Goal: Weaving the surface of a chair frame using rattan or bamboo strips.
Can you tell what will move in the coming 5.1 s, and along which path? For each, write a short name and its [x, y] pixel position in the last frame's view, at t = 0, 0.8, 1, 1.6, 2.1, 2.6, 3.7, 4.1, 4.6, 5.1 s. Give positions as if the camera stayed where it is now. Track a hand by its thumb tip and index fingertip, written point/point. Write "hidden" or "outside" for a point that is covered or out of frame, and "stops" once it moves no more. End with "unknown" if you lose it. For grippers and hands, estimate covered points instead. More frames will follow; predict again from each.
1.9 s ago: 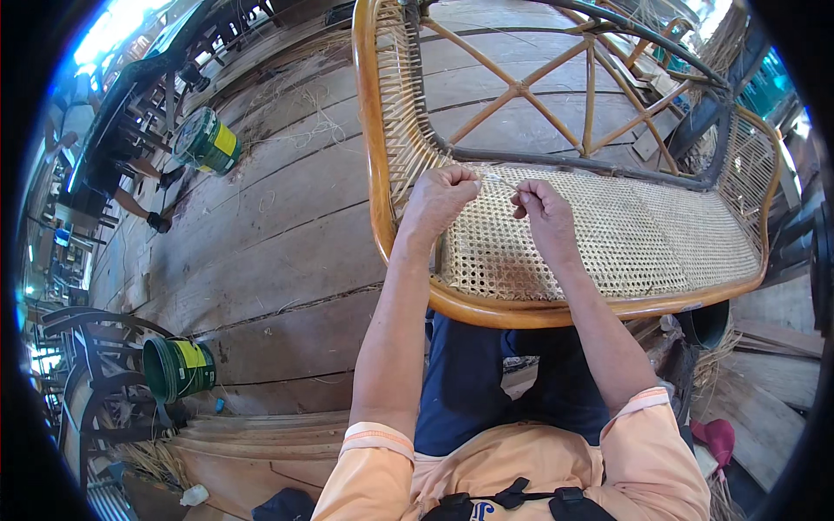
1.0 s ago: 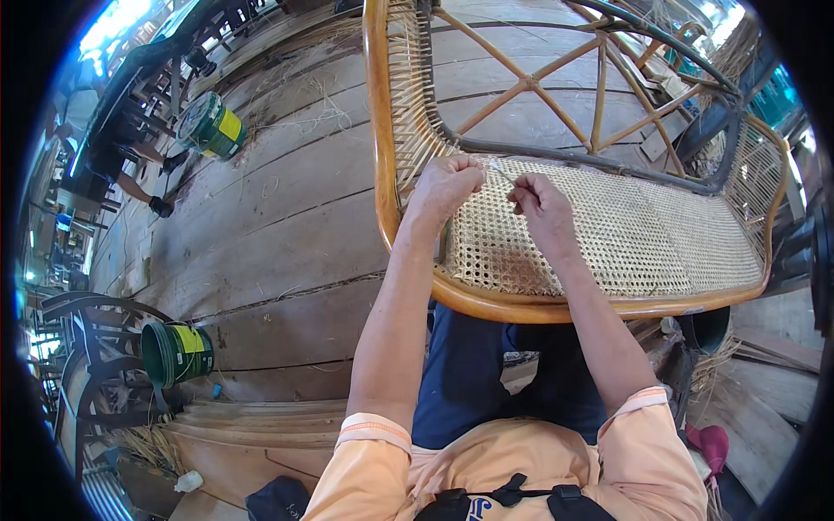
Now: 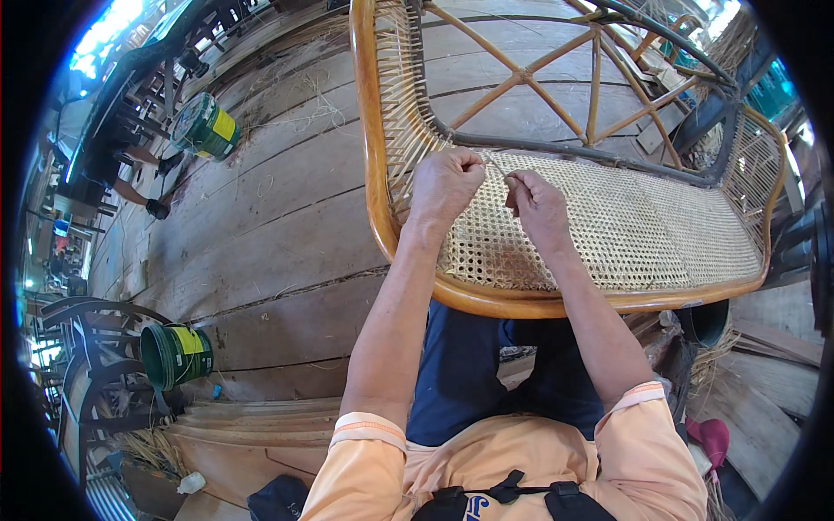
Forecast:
small metal knife: [499, 171] [494, 167] [506, 162] [494, 169] [675, 243] hidden hidden hidden hidden hidden
thin rattan strip: [485, 162] [485, 163] [482, 161] [481, 165] hidden hidden [449, 199] [447, 205] [445, 210] [443, 211]
left hand: [477, 168]/[478, 167] [479, 169]/[481, 168] [478, 166]/[480, 169] [479, 174]/[482, 172] [466, 182]/[462, 177] [443, 246]/[444, 239] [424, 271]/[444, 258] [380, 282]/[377, 256] [416, 307]/[410, 291] [423, 310]/[417, 292]
right hand: [511, 183]/[509, 182] [507, 179]/[505, 181] [516, 180]/[512, 176] [507, 186]/[509, 178] [660, 262]/[662, 256] [664, 341]/[668, 336] [449, 259]/[442, 257] [445, 261]/[439, 259] [445, 269]/[442, 265] [443, 271]/[437, 268]

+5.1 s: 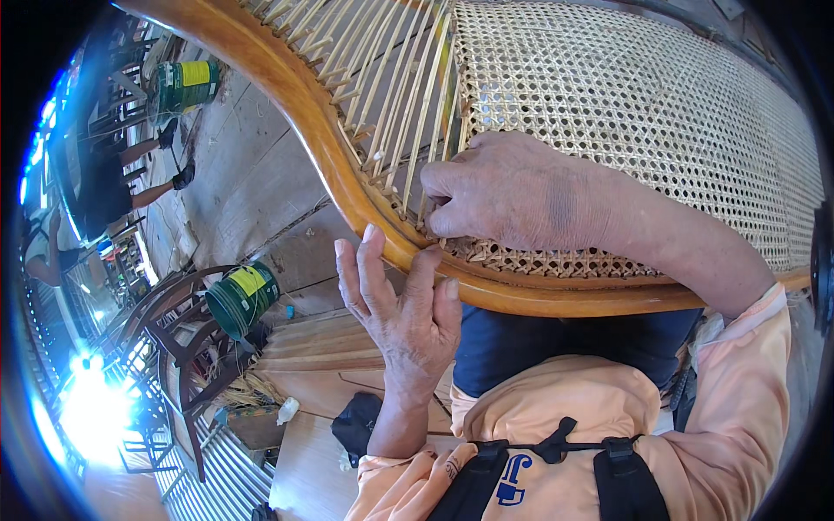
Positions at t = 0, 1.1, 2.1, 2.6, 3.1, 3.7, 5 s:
thin rattan strip: [450, 124] [449, 127] [450, 127] [448, 135] [450, 136] [451, 139] [454, 149]
left hand: [443, 282]/[431, 256] [450, 287]/[423, 257] [460, 295]/[438, 256] [462, 292]/[433, 251] [458, 297]/[436, 253] [452, 303]/[427, 250] [448, 307]/[438, 245]
right hand: [464, 226]/[454, 220] [457, 243]/[453, 236] [455, 243]/[450, 233] [450, 235]/[452, 223] [452, 222]/[447, 215] [445, 217]/[436, 207] [457, 229]/[446, 213]

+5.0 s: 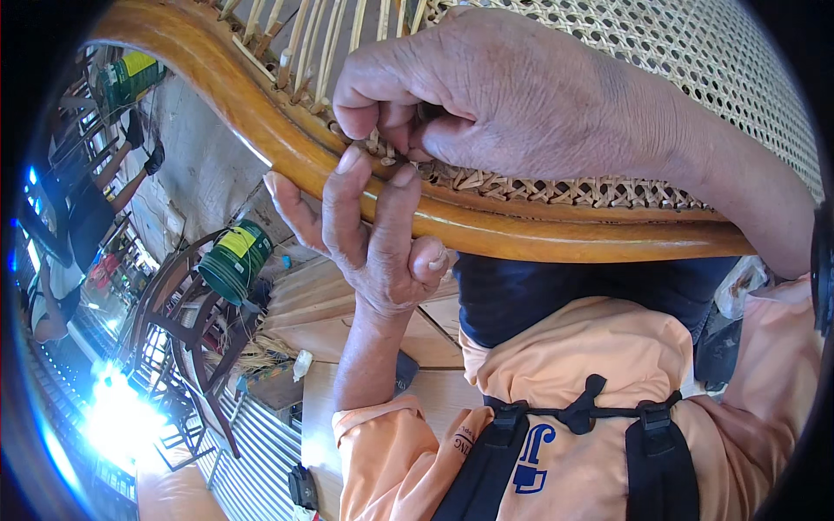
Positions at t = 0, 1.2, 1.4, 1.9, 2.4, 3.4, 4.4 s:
thin rattan strip: [403, 20] [406, 21] [408, 23] [416, 16] [442, 47] [575, 64] [543, 134]
left hand: [431, 260]/[411, 168] [441, 262]/[410, 188] [435, 273]/[412, 184] [440, 277]/[425, 187] [440, 249]/[428, 170] [559, 179]/[561, 157] [516, 125]/[497, 124]
right hand: [428, 141]/[406, 118] [428, 132]/[389, 129] [433, 135]/[392, 129] [417, 161]/[393, 123] [582, 10]/outside [787, 201]/[786, 187] [553, 244]/[585, 195]

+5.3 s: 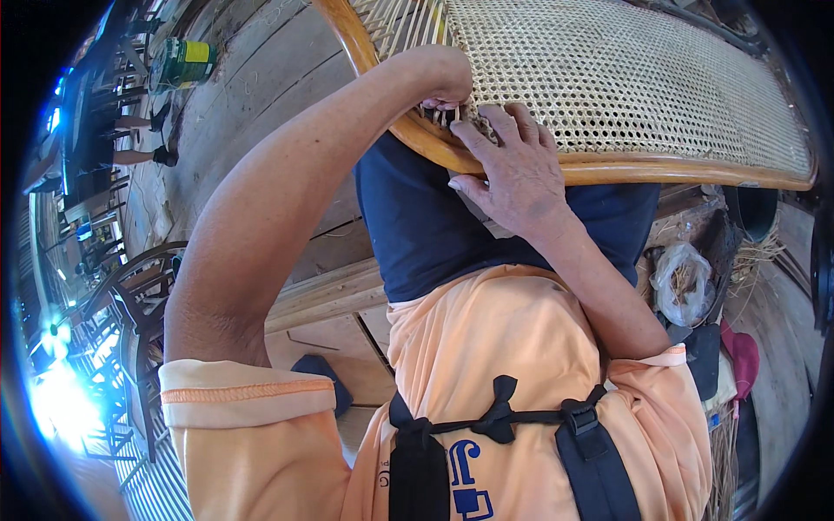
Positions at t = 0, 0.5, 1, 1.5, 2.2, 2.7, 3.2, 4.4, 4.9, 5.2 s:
thin rattan strip: [457, 112] [457, 115] [459, 114] [456, 112] [459, 93] [458, 106] [459, 100] [455, 67] [450, 60] [448, 53]
left hand: [453, 104]/[434, 106] [447, 101]/[437, 107] [438, 105]/[432, 107] [436, 97]/[427, 92] [447, 50]/[471, 44] [445, 96]/[467, 77] [450, 72]/[457, 55] [456, 139]/[454, 130] [455, 132]/[443, 127] [453, 132]/[441, 126]
right hand: [463, 175]/[462, 127] [464, 178]/[459, 140] [465, 176]/[464, 127] [467, 177]/[459, 142] [466, 182]/[461, 146] [469, 185]/[467, 138] [472, 183]/[462, 140] [481, 116]/[466, 108] [476, 123]/[460, 113] [470, 129]/[460, 120]

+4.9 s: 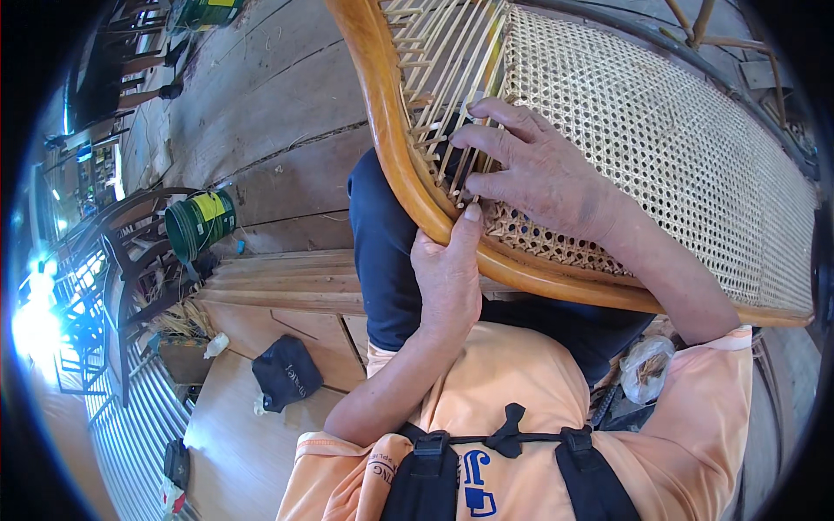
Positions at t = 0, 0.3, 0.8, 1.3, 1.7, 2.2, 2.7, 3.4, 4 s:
thin rattan strip: [491, 111] [494, 101] [497, 105] [484, 106] [487, 103] [490, 106] [490, 103] [498, 119] [496, 131]
small rattan peg: hidden hidden hidden hidden hidden hidden [641, 363] [604, 313] [498, 202]
left hand: [472, 209]/[461, 189] [470, 208]/[459, 189] [464, 211]/[462, 198] [433, 177]/[430, 167] [426, 165]/[421, 152] [429, 164]/[423, 145] [430, 163]/[424, 146] [453, 188]/[445, 176] [472, 206]/[468, 191]
right hand: [498, 198]/[484, 186] [490, 204]/[482, 193] [503, 191]/[484, 173] [709, 402]/[715, 394] [635, 376]/[640, 372] [599, 363]/[601, 363] [645, 368]/[644, 366] [671, 384]/[676, 376] [506, 198]/[505, 195]

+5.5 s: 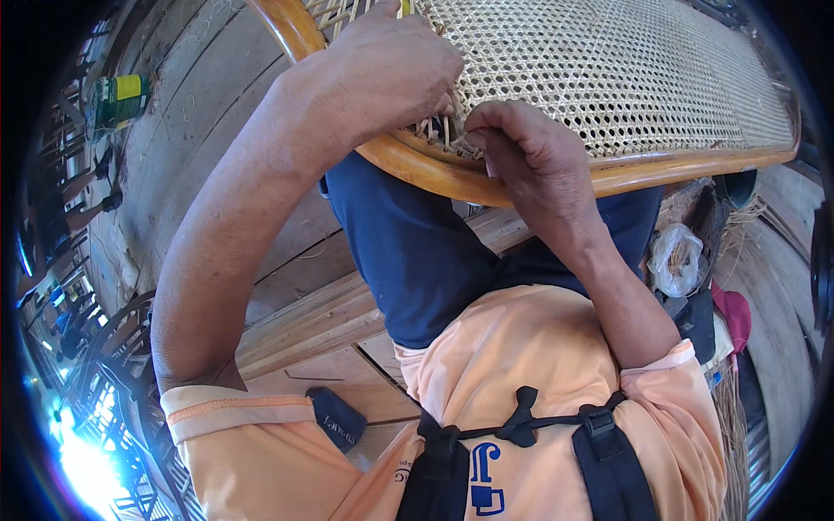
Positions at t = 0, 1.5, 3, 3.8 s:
thin rattan strip: [446, 128] [449, 74] [414, 64] [411, 74]
black-handled cutting pliers: hidden hidden [512, 166] [479, 162]
left hand: [437, 87]/[426, 82] [303, 177]/[300, 149] [414, 141]/[389, 119] [300, 284]/[329, 230]
right hand: [478, 136]/[476, 128] [595, 154]/[596, 118] [519, 218]/[533, 148] [506, 208]/[515, 139]

